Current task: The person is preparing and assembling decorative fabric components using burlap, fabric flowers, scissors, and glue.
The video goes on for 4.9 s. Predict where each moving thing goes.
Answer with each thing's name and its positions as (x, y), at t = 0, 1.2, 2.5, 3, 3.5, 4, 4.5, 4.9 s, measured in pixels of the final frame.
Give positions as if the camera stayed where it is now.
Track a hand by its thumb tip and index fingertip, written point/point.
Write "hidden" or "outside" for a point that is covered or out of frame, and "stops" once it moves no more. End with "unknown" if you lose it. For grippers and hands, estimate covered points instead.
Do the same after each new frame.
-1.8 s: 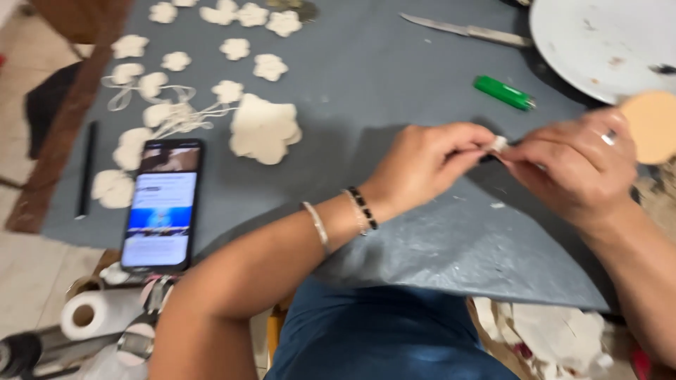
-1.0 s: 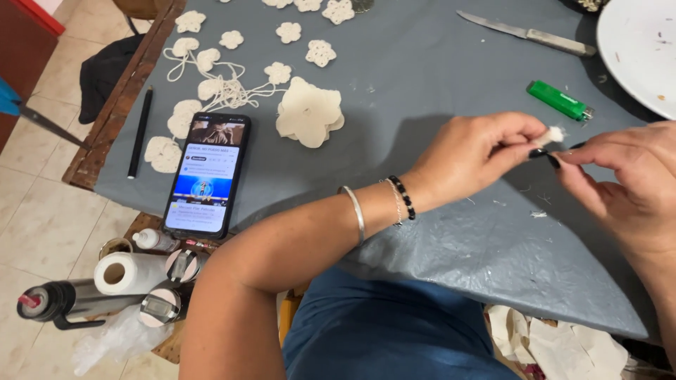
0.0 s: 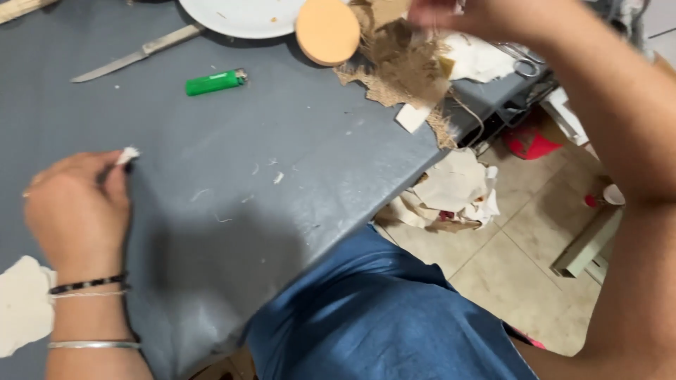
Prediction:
square burlap piece: (401, 53) (409, 55) hidden hidden outside (229, 83) (175, 85) (215, 117)
left hand: (117, 171)/(123, 158) (186, 164)/(166, 127) (417, 64)/(436, 25) (363, 62)/(371, 39) (402, 67)/outside (228, 101)/(226, 106) (153, 88)/(148, 84) (163, 93)/(186, 122)
right hand: (420, 44)/(416, 39) (410, 30)/(416, 33) unknown

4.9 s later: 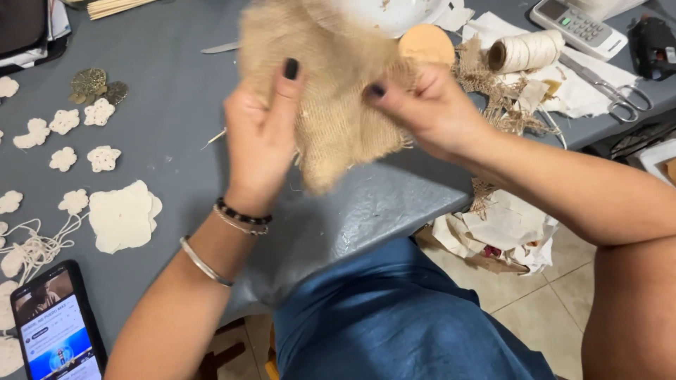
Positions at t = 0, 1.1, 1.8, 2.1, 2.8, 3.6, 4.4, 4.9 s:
square burlap piece: (327, 95) (292, 192) (297, 197) (306, 200) (304, 191) (302, 192) (322, 202) (361, 220)
left hand: (295, 68)/(301, 95) (295, 248)/(303, 208) (304, 232)/(301, 235) (320, 237)/(299, 193) (337, 217)/(338, 176) (329, 245)/(314, 190) (279, 234)/(302, 214) (335, 184)/(332, 194)
right hand: (375, 99)/(381, 103) (332, 227)/(314, 226) (347, 220)/(317, 195) (332, 209)/(306, 177) (344, 210)/(317, 151) (355, 260)/(310, 193) (360, 233)/(331, 186) (423, 262)/(395, 153)

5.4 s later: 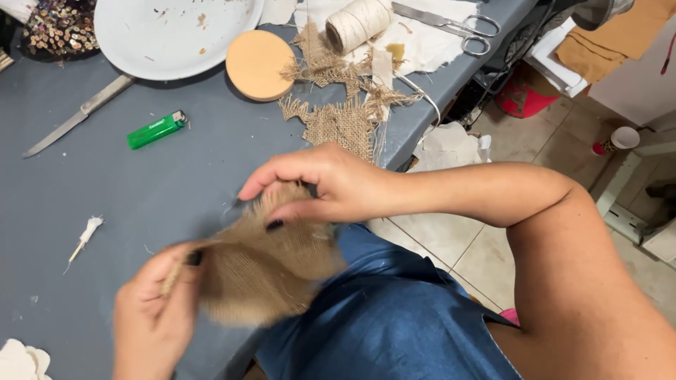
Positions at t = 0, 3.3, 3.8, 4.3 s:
square burlap piece: (264, 264) (241, 187) (246, 180) (234, 185)
ragged burlap scrap: (338, 125) (335, 190) (335, 183) (328, 185)
left hand: (195, 261)/(204, 249) (323, 145)/(339, 133) (322, 144)/(337, 128) (316, 136)/(326, 120)
right hand: (270, 218)/(247, 198) outside outside (398, 28)/(391, 12)

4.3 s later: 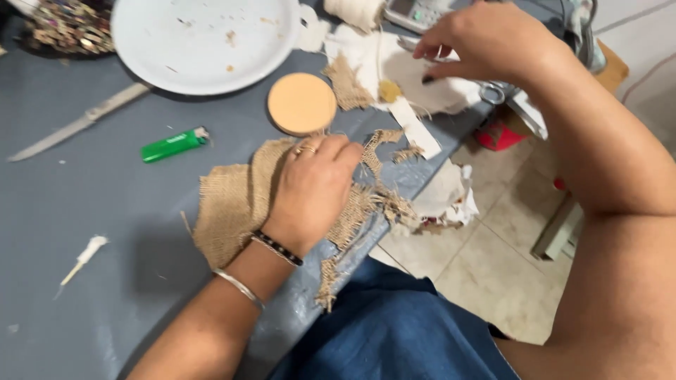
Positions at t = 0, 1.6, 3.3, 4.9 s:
square burlap piece: (245, 206) (269, 193) stops
ragged burlap scrap: (354, 216) (417, 140) stops
rounded white fabric piece: (412, 76) (390, 3) (43, 242) (209, 290)
left hand: (346, 167)/(357, 152) (319, 96)/(334, 93) outside outside/(261, 330)
right hand: (428, 73)/(421, 57) outside (177, 203)/(149, 205) (447, 132)/(417, 115)

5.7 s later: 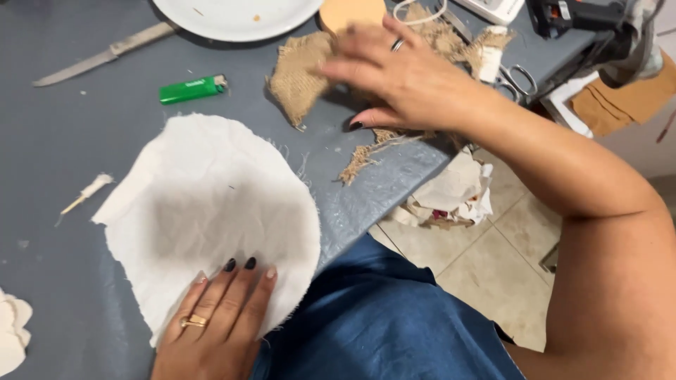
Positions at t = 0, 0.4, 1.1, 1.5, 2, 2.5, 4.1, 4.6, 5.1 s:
square burlap piece: (312, 74) (387, 66) (348, 129) stops
white plate: (238, 11) (238, 11) outside (235, 2) (248, 61) (259, 65) (269, 71) stops
left hand: (248, 313)/(269, 272) (251, 319)/(273, 274) (208, 357)/(236, 314) (205, 352)/(213, 317) outside/(177, 335) outside/(174, 338) (190, 346)/(188, 331) (201, 335)/(194, 326) outside/(170, 350)
right hand: (356, 116)/(326, 70) (421, 94)/(397, 86) (281, 42)/(284, 32) (288, 66)/(278, 59) (308, 144)/(282, 118) (266, 148)/(215, 84) unknown

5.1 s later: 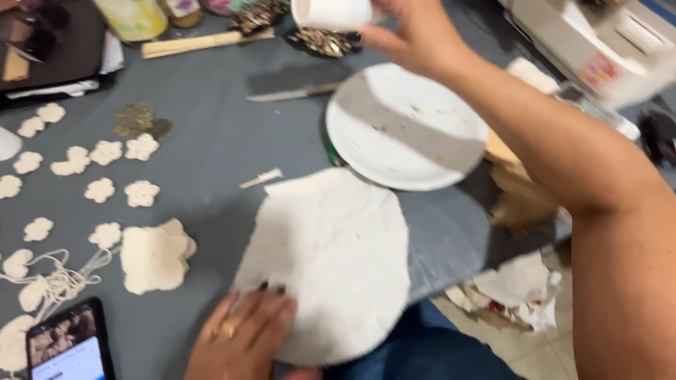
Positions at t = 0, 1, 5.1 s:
white glue bottle: (333, 13) (404, 128) (409, 87)
left hand: (318, 365)/(293, 304) (421, 142)/(407, 116) (425, 83)/(406, 72)
right hand: (355, 33)/(358, 8) (427, 93)/(449, 125) (422, 96)/(424, 91)

